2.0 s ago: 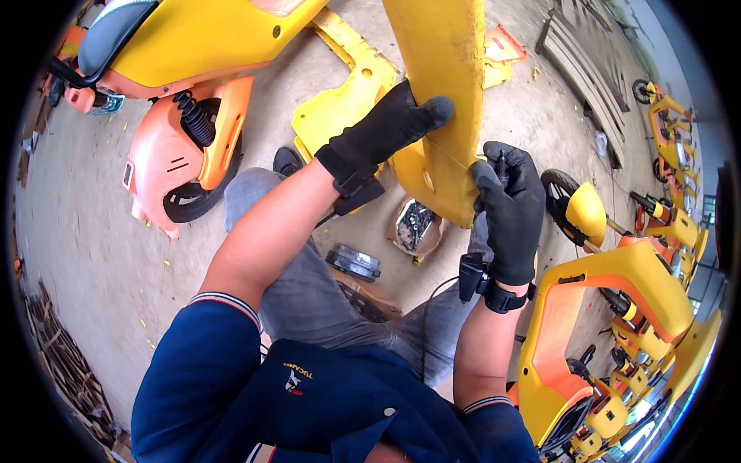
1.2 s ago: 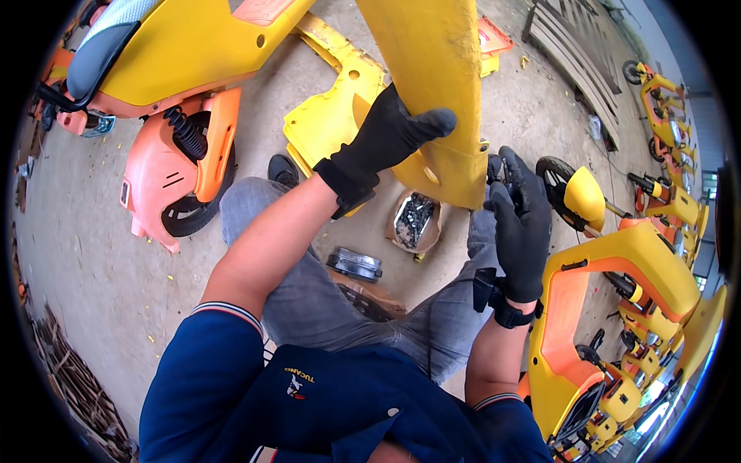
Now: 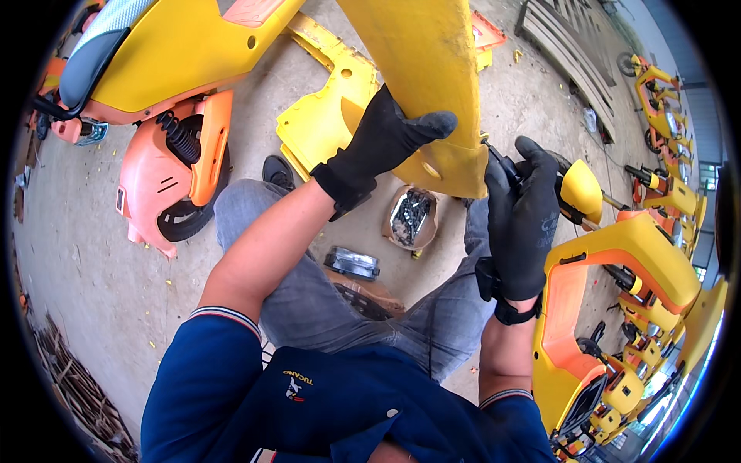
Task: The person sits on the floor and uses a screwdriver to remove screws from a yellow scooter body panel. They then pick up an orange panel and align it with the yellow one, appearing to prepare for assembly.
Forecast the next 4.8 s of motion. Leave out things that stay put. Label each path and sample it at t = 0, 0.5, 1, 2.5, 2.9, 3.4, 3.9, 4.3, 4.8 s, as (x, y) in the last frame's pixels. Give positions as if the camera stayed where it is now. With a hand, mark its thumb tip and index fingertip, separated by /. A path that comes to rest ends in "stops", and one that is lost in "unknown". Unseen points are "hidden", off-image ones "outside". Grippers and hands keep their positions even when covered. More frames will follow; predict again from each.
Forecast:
large yellow scooter side panel with long arm: (431, 72) (438, 73) (442, 76) (447, 75) (446, 75) (459, 80) (437, 68) (407, 50) (415, 59)
small black screwdriver: (505, 166) (499, 155) (502, 156) (506, 161) (506, 162) (504, 166) (503, 176) (502, 182) hidden
left hand: (453, 124)/(441, 85) (457, 128)/(445, 90) (462, 132)/(447, 91) (465, 139)/(448, 96) (467, 141)/(452, 96) (472, 147)/(455, 101) (458, 133)/(442, 87) (446, 111)/(433, 78) (433, 91)/(422, 80)
right hand: (500, 169)/(513, 153) (505, 181)/(514, 167) (513, 175)/(517, 170) (511, 178)/(517, 164) (510, 177)/(513, 167) (510, 179)/(510, 175) (530, 174)/(521, 160) (497, 185)/(501, 172) (455, 192)/(464, 187)

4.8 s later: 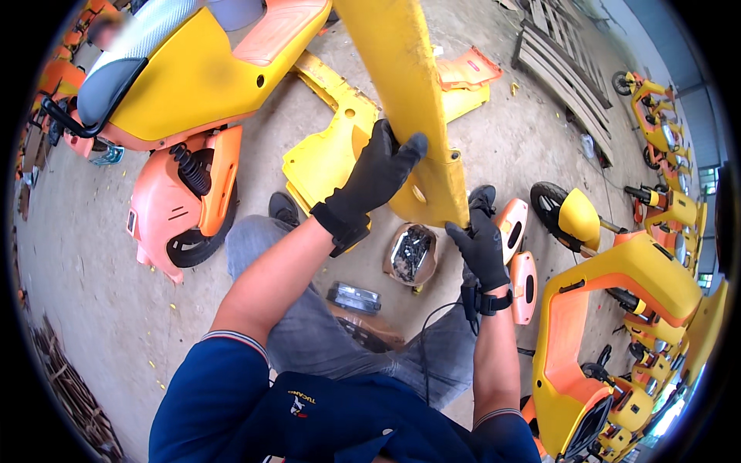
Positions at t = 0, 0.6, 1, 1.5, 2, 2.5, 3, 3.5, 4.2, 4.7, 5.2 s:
large yellow scooter side panel with long arm: (411, 104) (465, 140) (459, 132) (463, 145) (460, 158) (414, 183) (395, 177) (395, 182) (391, 219) (361, 251) (312, 277)
left hand: (425, 137)/(416, 126) (437, 205)/(424, 165) (426, 225)/(422, 170) (410, 216)/(405, 163) (395, 215)/(397, 203) (390, 194)/(388, 178) (367, 182)/(361, 173) (373, 201)/(368, 198) (361, 213)/(357, 200) (347, 215)/(347, 203) (271, 198)/(279, 169)
right hand: (450, 230)/(459, 225) (461, 214)/(459, 214) (474, 165)/(469, 171) (548, 175)/(553, 143) (523, 119)/(520, 131) (481, 203)/(478, 210) (444, 228)/(427, 237) (417, 233)/(411, 231) (397, 280)/(387, 280) (372, 324)/(354, 320) (327, 395)/(313, 366)

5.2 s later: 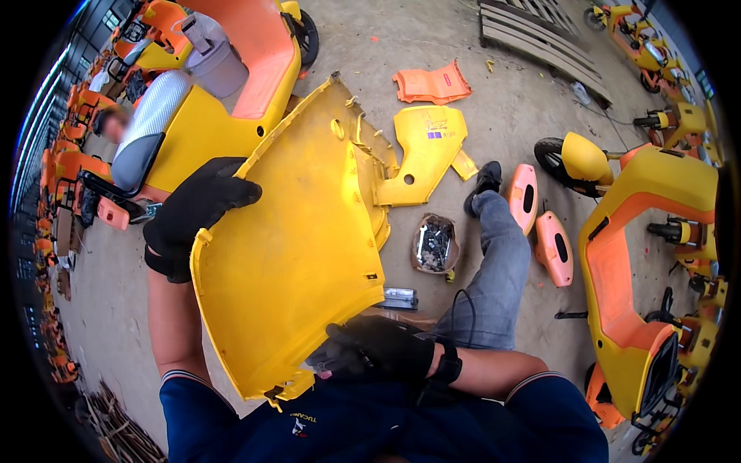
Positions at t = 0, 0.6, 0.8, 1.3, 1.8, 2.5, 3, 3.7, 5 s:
large yellow scooter side panel with long arm: (299, 243) (312, 221) (333, 171) (407, 108) (408, 105) (418, 74) (403, 102) (350, 194) (331, 144)
left hand: (253, 186)/(260, 174) (273, 189)/(277, 184) (297, 163)/(296, 155) (382, 121)/(376, 114) (389, 128)/(380, 119) (364, 196)/(357, 185) (360, 187)/(354, 182) (331, 216)/(335, 199) (396, 191)/(394, 179)
right hand: (338, 357)/(326, 334) (344, 308)/(339, 297) (371, 233)/(367, 249) (432, 210)/(438, 186) (433, 213)/(434, 196) (440, 123)/(441, 127) (430, 171)/(431, 170) (352, 330)/(352, 311) (369, 203)/(372, 201)

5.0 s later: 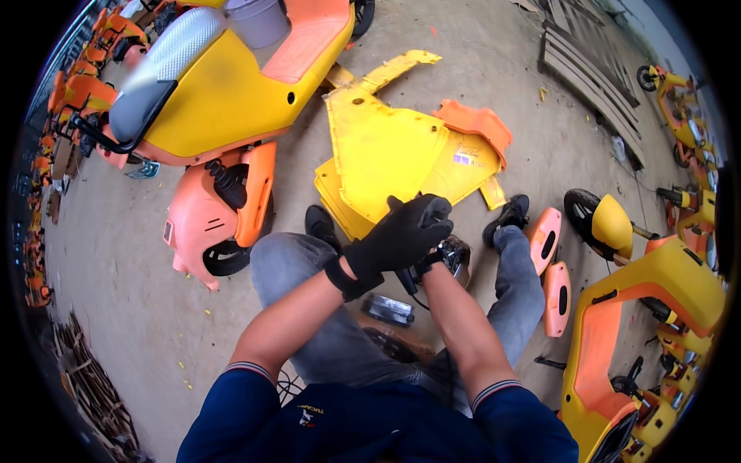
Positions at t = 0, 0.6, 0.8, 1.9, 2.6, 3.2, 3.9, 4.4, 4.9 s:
large yellow scooter side panel with long arm: (380, 145) (337, 151) stops
yellow scooter panel with sticker and round hole: (463, 166) (463, 166) (463, 166) (455, 177) (479, 182) (441, 188) (404, 174) (392, 157) (407, 157)
left hand: (447, 228)/(444, 210) (427, 182)/(427, 171) (427, 172)/(424, 163) (428, 198)/(424, 173) (437, 205)/(409, 156) (443, 161)/(446, 160) (412, 135)/(411, 148) (387, 143)/(393, 156) (399, 144)/(398, 153)
right hand: (396, 212)/(399, 210) (416, 217)/(413, 218) (447, 220)/(444, 220) (473, 213)/(478, 186) (542, 219)/(528, 196) (490, 230)/(460, 237) (488, 233)/(485, 233) (485, 217)/(483, 212) (473, 208)/(478, 202)

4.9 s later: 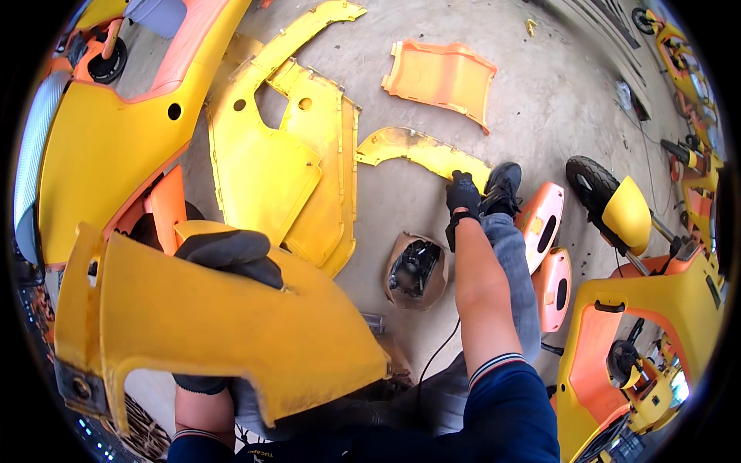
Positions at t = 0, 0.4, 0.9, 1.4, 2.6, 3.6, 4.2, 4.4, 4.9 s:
yellow scooter panel with sticker and round hole: (226, 324) (220, 323) (253, 301) (355, 349) (366, 372) (382, 400) (375, 413) (376, 415) (368, 421)
narrow curved yellow trim panel: (421, 148) (419, 151) (439, 144) (92, 259) hidden hidden hidden hidden hidden
left hand: (222, 268)/(251, 249) (193, 267)/(236, 243) (242, 310)/(262, 238) (366, 335)/(368, 262) (379, 346)/(383, 317) (420, 382)/(425, 324) (419, 400)/(437, 335) (418, 405)/(441, 342) (421, 423)/(457, 361)
right hand: (450, 187)/(456, 178) (446, 180)/(445, 179) (433, 177)/(439, 186) (392, 300)/(380, 263) (543, 318)/(528, 309) (606, 425)/(610, 351) (584, 455)/(590, 386) outside/(577, 406) outside/(579, 422)

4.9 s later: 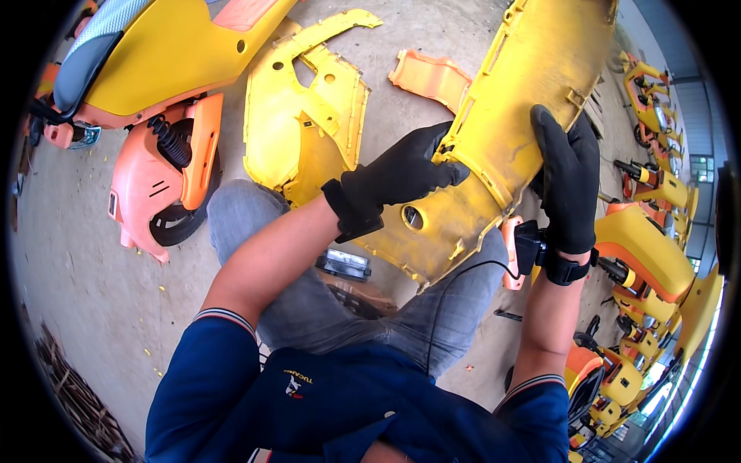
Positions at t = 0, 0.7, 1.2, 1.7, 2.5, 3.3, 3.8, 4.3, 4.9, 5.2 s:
narrow curved yellow trim panel: (527, 93) (533, 95) (528, 83) (527, 82) (533, 84) (533, 82) (534, 81) (534, 82) (540, 84) (540, 85)
right hand: (540, 115)/(531, 104) (545, 127)/(534, 116) (484, 193)/(496, 171) (486, 188)/(497, 184) (485, 191)/(497, 188) (492, 183)/(505, 185) (489, 185)/(502, 190) (489, 185)/(501, 191) (489, 182)/(501, 187) (489, 178)/(500, 168)

